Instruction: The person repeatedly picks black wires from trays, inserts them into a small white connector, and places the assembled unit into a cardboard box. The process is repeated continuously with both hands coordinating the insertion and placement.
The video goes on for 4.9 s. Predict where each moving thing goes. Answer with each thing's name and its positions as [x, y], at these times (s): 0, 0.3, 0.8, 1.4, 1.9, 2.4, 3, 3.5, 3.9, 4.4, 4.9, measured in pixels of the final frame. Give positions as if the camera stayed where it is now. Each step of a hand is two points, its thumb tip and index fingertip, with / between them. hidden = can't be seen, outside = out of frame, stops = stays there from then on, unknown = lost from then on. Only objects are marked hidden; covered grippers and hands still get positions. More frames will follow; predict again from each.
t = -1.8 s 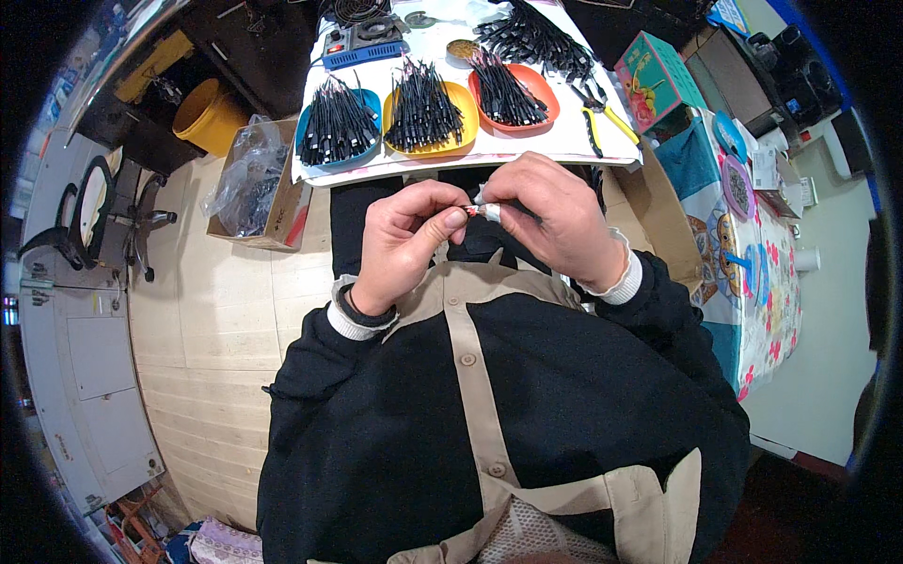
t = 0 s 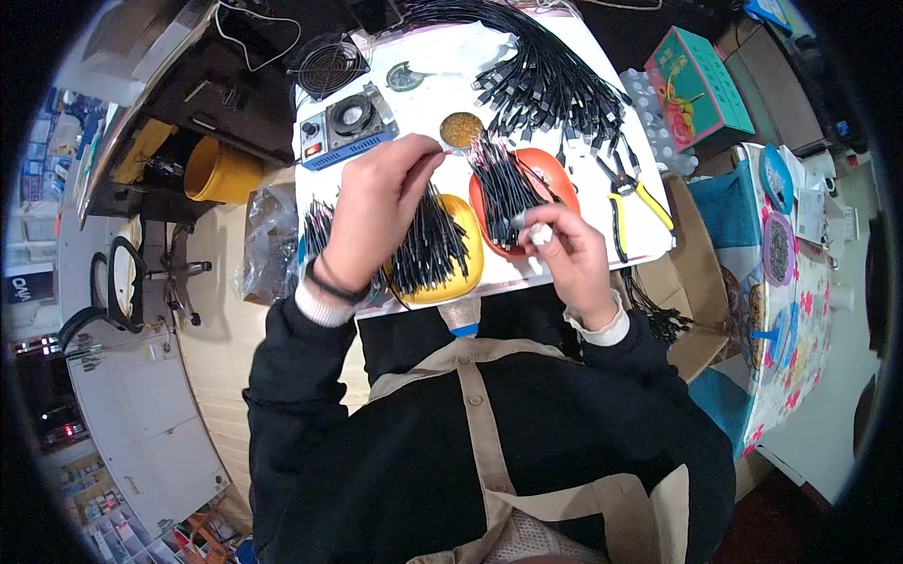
black multi-head cable bundle: [443, 152] [383, 147] [397, 140] [342, 129] [344, 119] [336, 117] [469, 268] [696, 306] hidden hidden hidden
left hand: [435, 171]/[432, 164] [453, 143]/[455, 136] [458, 148]/[457, 146] [341, 130]/[338, 124] [339, 123]/[336, 116] [335, 122]/[331, 116] [447, 282]/[444, 233] [343, 293]/[343, 274] [327, 286]/[326, 278] [356, 205]/[341, 212] [350, 214]/[346, 216]
right hand: [530, 237]/[518, 222] [529, 260]/[518, 248] [521, 256]/[512, 246] [504, 274]/[493, 267] [495, 277]/[488, 268] [499, 280]/[491, 270] [469, 329]/[470, 327] [729, 291]/[730, 288] [614, 247]/[619, 244] [650, 283]/[653, 289] [656, 274]/[659, 275]

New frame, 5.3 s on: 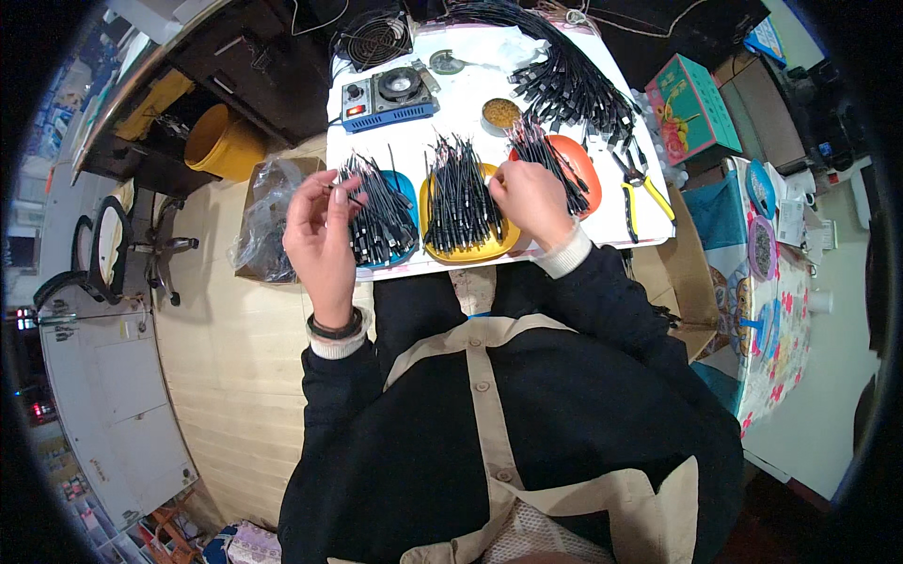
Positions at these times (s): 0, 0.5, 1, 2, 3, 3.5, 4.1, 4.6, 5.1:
black multi-head cable bundle: [339, 188] [410, 229] [445, 266] [475, 269] [480, 278] [483, 273] [502, 261] [491, 242] [488, 256]
short black wire: hidden [507, 183] [449, 269] hidden hidden hidden hidden hidden hidden
left hand: [336, 190]/[337, 180] [407, 208]/[420, 201] [434, 228]/[444, 218] [469, 262]/[480, 256] [480, 274]/[480, 267] [480, 269]/[481, 259] [497, 270]/[504, 255] [494, 226]/[502, 223] [491, 225]/[501, 222]
right hand: [492, 180]/[505, 187] [513, 170]/[518, 174] [457, 258]/[455, 254] [497, 240]/[486, 232] [493, 252]/[484, 243] [498, 250]/[489, 242] [510, 242]/[496, 230] [558, 160]/[562, 161] [555, 157]/[559, 158]

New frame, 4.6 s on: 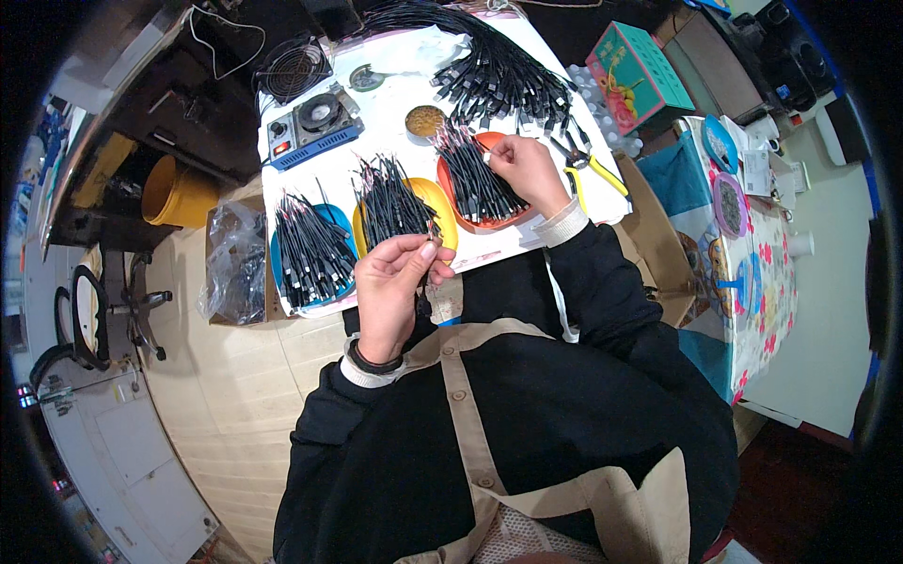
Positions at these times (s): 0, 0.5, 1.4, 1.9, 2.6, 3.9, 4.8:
black multi-head cable bundle: [427, 261] [427, 276] [431, 284] [436, 274] [442, 282] [396, 246] [340, 346]
long black USB cable: hidden hidden hidden hidden hidden [502, 20] [376, 317]
left hand: [427, 244]/[437, 239] [423, 245]/[435, 239] [417, 256]/[425, 242] [430, 267]/[436, 255] [437, 279]/[451, 275] [389, 220]/[408, 206] [316, 330]/[331, 314]
right hand: [494, 157]/[499, 157] [490, 154]/[495, 154] [442, 260]/[434, 253] [450, 253]/[444, 243] [460, 261]/[451, 257] [515, 49]/[523, 51] [419, 317]/[410, 294]

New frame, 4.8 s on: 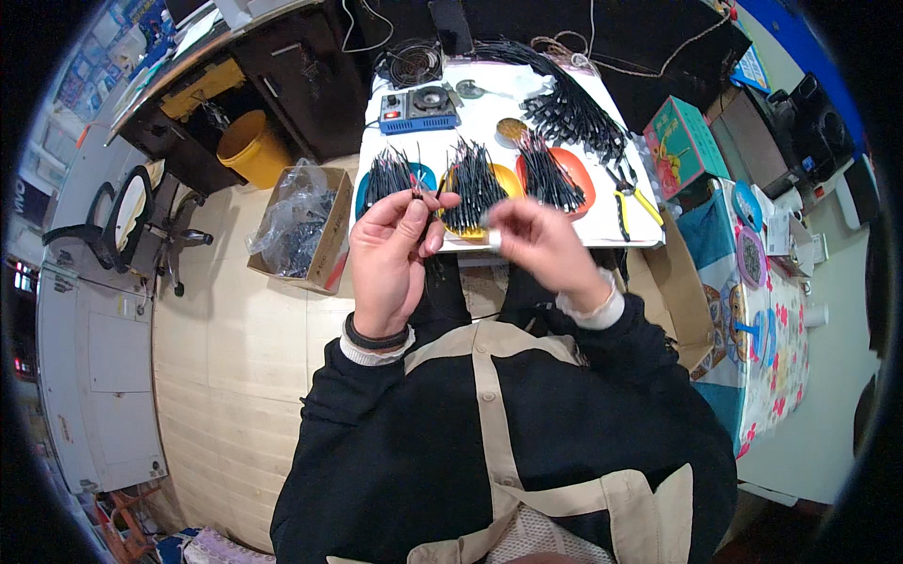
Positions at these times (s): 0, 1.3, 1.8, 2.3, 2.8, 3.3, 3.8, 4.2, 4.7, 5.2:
black multi-head cable bundle: [426, 226] [472, 296] [495, 261] [500, 269] [506, 279] [507, 274] [507, 275] [504, 276] [500, 274] [517, 287]
left hand: [414, 203]/[431, 195] [468, 272]/[487, 258] [492, 266]/[499, 246] [494, 269]/[510, 263] [501, 280]/[516, 277] [502, 278]/[517, 274] [500, 279]/[515, 271] [500, 280]/[512, 273] [501, 280]/[510, 279] [516, 293]/[523, 293]
right hand: [489, 243]/[484, 227] [490, 249]/[489, 236] [513, 253]/[511, 243] [521, 256]/[502, 237] [526, 257]/[500, 253] [518, 256]/[497, 252] [512, 261]/[500, 243] [509, 266]/[502, 238] [508, 267]/[520, 272] [541, 259]/[535, 265]

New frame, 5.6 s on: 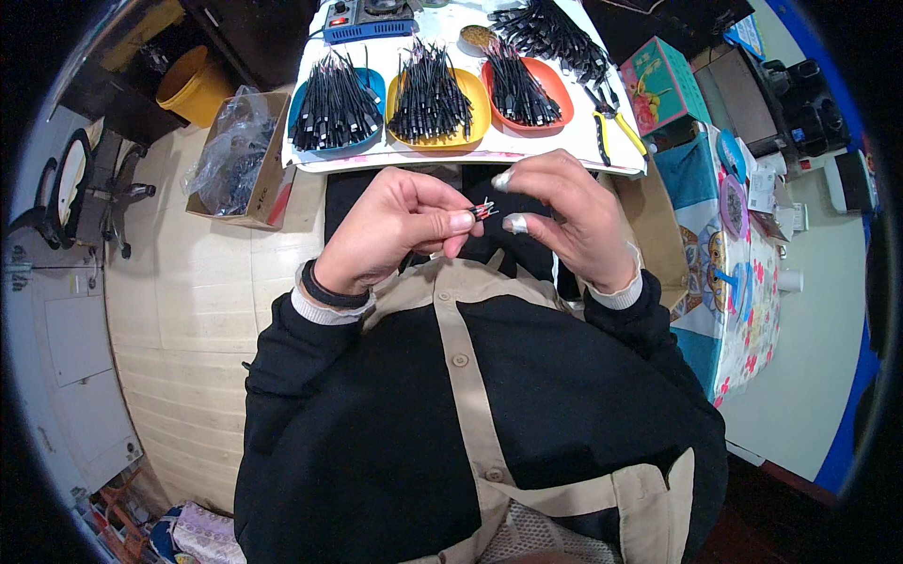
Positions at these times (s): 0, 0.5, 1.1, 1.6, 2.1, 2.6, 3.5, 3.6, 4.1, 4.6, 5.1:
black multi-head cable bundle: [480, 211] [491, 215] [495, 219] [492, 223] [482, 233] [490, 243] [493, 241] [489, 238] [495, 252] [497, 253] [503, 197]
left hand: [468, 219]/[476, 225] [475, 222]/[477, 216] [475, 230]/[481, 218] [479, 233]/[486, 221] [470, 241]/[482, 234] [473, 243]/[485, 237] [475, 240]/[486, 232] [475, 240]/[483, 231] [482, 251]/[495, 243] [486, 252]/[502, 246] [493, 196]/[502, 190]
right hand: [517, 221]/[510, 186] [516, 219]/[517, 205] [523, 224]/[523, 207] [520, 237]/[519, 219] [515, 241]/[513, 207] [522, 223]/[523, 212] [508, 232]/[498, 235] [516, 236]/[510, 220] [516, 258]/[506, 249] [515, 256]/[515, 240] [515, 197]/[516, 180]

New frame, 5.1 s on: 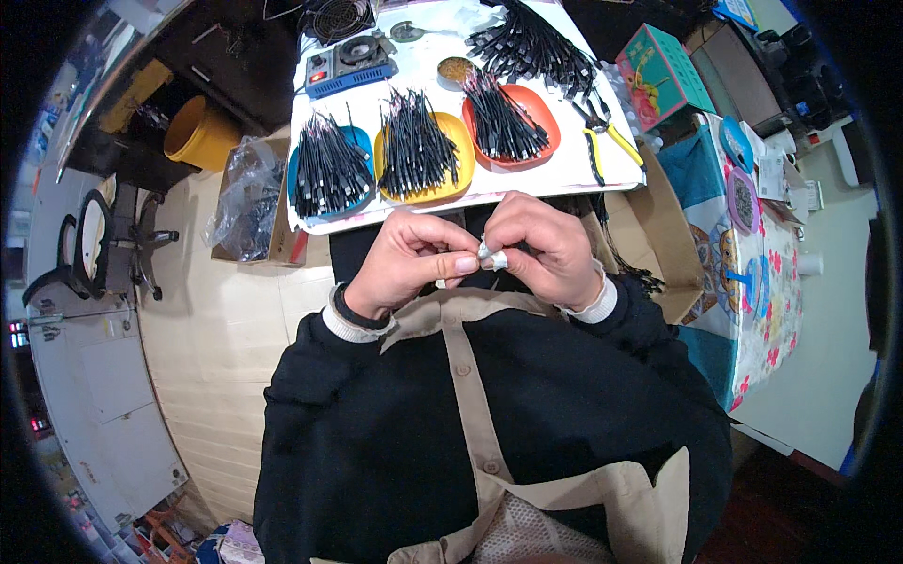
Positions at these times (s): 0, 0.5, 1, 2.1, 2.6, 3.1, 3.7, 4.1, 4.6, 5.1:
black multi-head cable bundle: [480, 261] [441, 61] [446, 78] [345, 57] [347, 63] [353, 57] [664, 200] [685, 232] hidden hidden
left hand: [470, 262]/[481, 252] [436, 69]/[437, 66] [438, 81]/[437, 83] [342, 59]/[342, 53] [340, 61]/[343, 55] [353, 60]/[348, 57] [446, 147]/[444, 114] [330, 195]/[335, 188] [326, 152]/[314, 162] [336, 128]/[328, 133]
right hand: [491, 260]/[489, 246] [498, 178]/[487, 169] [501, 199]/[493, 185] [489, 210]/[479, 195] [487, 208]/[477, 194] [491, 205]/[476, 192] [676, 213]/[660, 198] [695, 217]/[692, 224] [620, 211]/[621, 211] [625, 184]/[623, 182]

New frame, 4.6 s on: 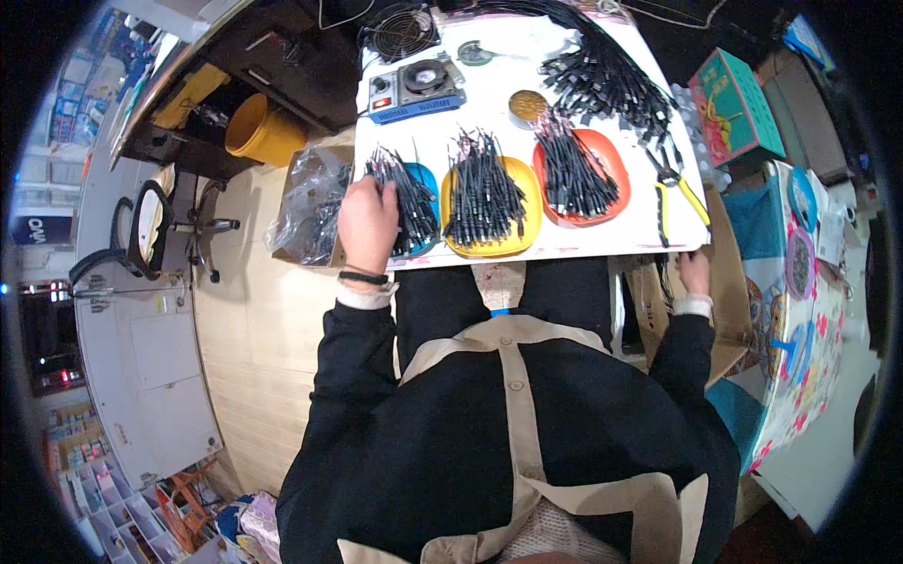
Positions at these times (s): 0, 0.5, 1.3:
left hand: [391, 185]/[379, 194] [402, 159]/[394, 163] [433, 214]/[443, 211]
right hand: [681, 253]/[682, 253] [688, 241]/[687, 237] [523, 163]/[528, 169]

